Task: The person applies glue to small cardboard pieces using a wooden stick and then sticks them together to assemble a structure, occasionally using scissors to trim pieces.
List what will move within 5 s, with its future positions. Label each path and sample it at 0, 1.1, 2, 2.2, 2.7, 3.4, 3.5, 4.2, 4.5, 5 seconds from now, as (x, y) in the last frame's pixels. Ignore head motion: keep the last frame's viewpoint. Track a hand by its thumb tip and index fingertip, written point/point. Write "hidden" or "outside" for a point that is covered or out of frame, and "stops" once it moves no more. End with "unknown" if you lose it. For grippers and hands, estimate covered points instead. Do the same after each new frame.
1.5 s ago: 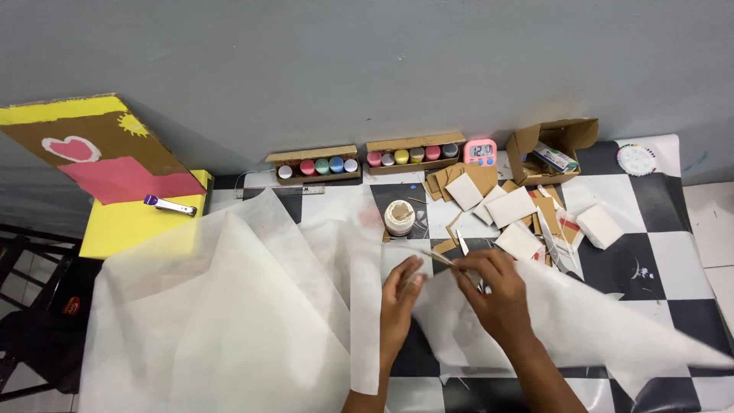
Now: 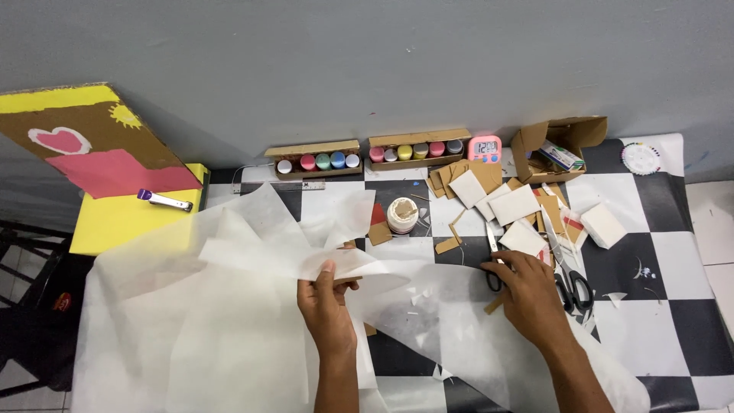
small black-handled scissors: (494, 257) (480, 240) stops
long translucent white sheet: (482, 321) (509, 310) (533, 306) (539, 313) (528, 320) (541, 329) stops
small brown cardboard rectangle: (346, 280) (347, 287) (344, 264) (327, 276) (367, 289) (407, 280) (402, 273) (398, 269) (398, 267) (397, 274)
left hand: (329, 265)/(330, 251) (329, 276)/(334, 261) (346, 271)/(331, 259) (321, 279)/(318, 271) (375, 295)/(376, 256) (407, 281)/(419, 271) (398, 270)/(413, 256) (382, 264)/(402, 248) (378, 269)/(402, 251) (375, 275)/(398, 249)
right hand: (505, 293)/(482, 266) (576, 273)/(561, 264) (466, 264)/(454, 238) (446, 266)/(436, 243) (427, 279)/(429, 254) (425, 258)/(422, 249) (421, 245)/(426, 223) (405, 213)/(410, 211) stops

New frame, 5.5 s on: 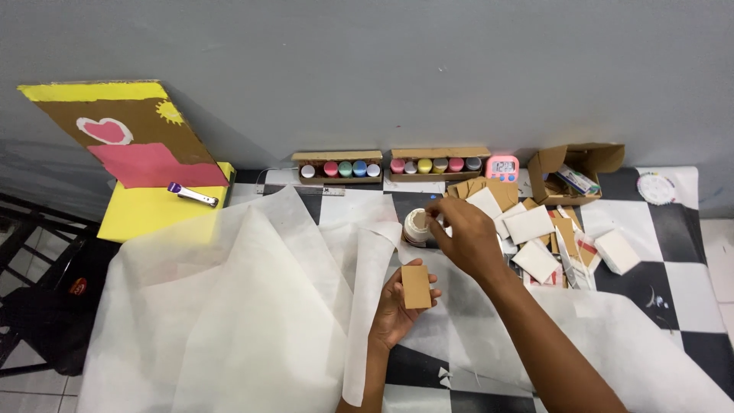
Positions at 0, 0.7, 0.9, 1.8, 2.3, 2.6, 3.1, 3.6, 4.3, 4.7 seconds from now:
wooden glue stick: (427, 218) (447, 211) (452, 214) (448, 274) (449, 271) (450, 280) stops
right hand: (432, 219)/(432, 215) (470, 207)/(473, 202) (478, 210)/(483, 204) (477, 271)/(480, 264) (477, 270)/(479, 263) (477, 276)/(480, 268) (475, 278)/(477, 271) stops

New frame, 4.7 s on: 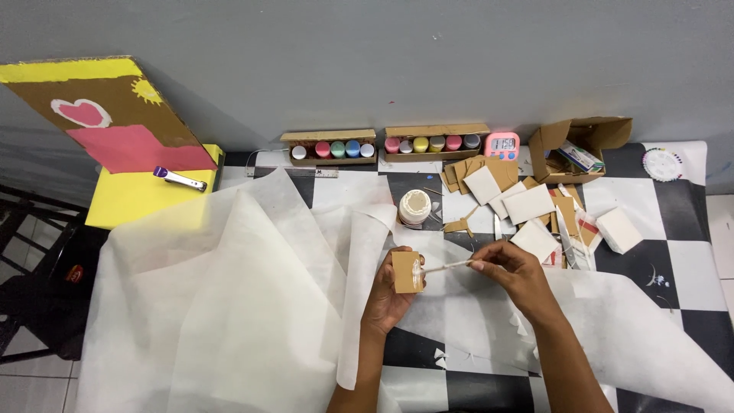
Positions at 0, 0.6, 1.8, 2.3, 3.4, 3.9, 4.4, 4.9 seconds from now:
wooden glue stick: (447, 266) (468, 273) (466, 279) (458, 278) (465, 280) (465, 266) (449, 259) (451, 266)
right hand: (473, 266)/(474, 258) (480, 277)/(479, 270) (479, 283)/(480, 279) (481, 281)/(482, 276) (476, 285)/(478, 279) (476, 274)/(478, 267) stops

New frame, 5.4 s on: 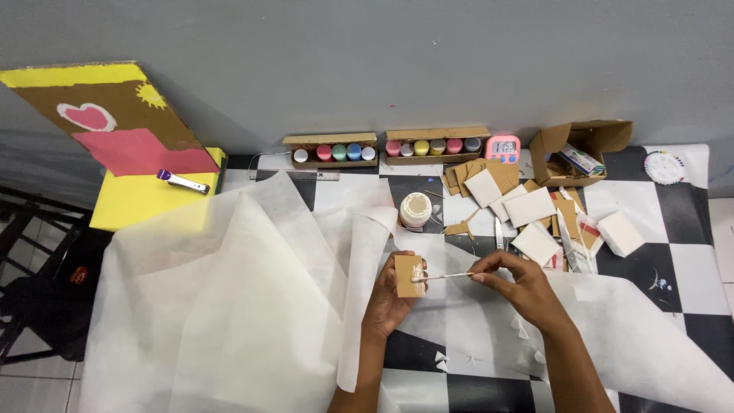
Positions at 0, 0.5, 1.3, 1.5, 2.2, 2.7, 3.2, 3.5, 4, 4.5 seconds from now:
wooden glue stick: (446, 276) (446, 268) (463, 269) (459, 279) (453, 266) (452, 278) (468, 267) (464, 276) (467, 279) (474, 272)
left hand: (390, 266)/(409, 252) (389, 266)/(410, 252) (389, 266)/(411, 252) (389, 266)/(410, 252) (390, 266)/(411, 252) (393, 267)/(410, 251) (421, 281)/(410, 250) stops
right hand: (474, 277)/(473, 271) (475, 277)/(477, 274) (476, 277)/(478, 272) (475, 283)/(476, 279) (476, 276)/(476, 271) (474, 278)/(474, 271) (492, 279)/(493, 269) (494, 290)/(496, 281) (498, 293)/(498, 286) (498, 287)/(497, 279)

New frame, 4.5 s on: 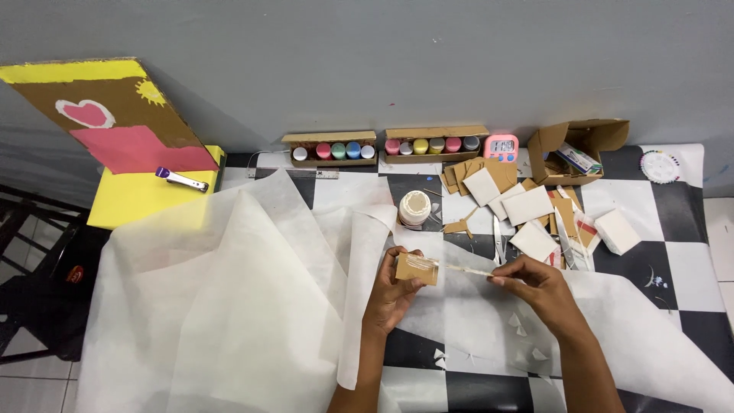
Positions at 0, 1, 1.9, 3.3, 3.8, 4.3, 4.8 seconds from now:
wooden glue stick: (471, 271) (461, 288) (460, 291) (459, 284) (459, 275) (457, 267) (453, 268)
right hand: (495, 286)/(494, 278) (495, 298)/(492, 295) (494, 298)/(490, 295) (494, 292)/(489, 291) (492, 288)/(489, 285) (489, 282)/(486, 279) (485, 283)/(483, 280)

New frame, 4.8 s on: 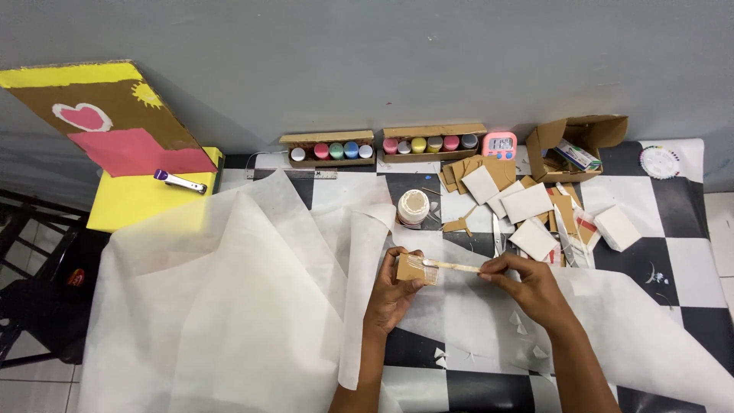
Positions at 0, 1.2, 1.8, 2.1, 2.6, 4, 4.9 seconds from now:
left hand: (423, 282)/(404, 254) (421, 282)/(407, 252) (392, 264)/(407, 242) (400, 262)/(409, 242) (419, 276)/(408, 247) (425, 282)/(411, 251) (426, 283)/(411, 253)

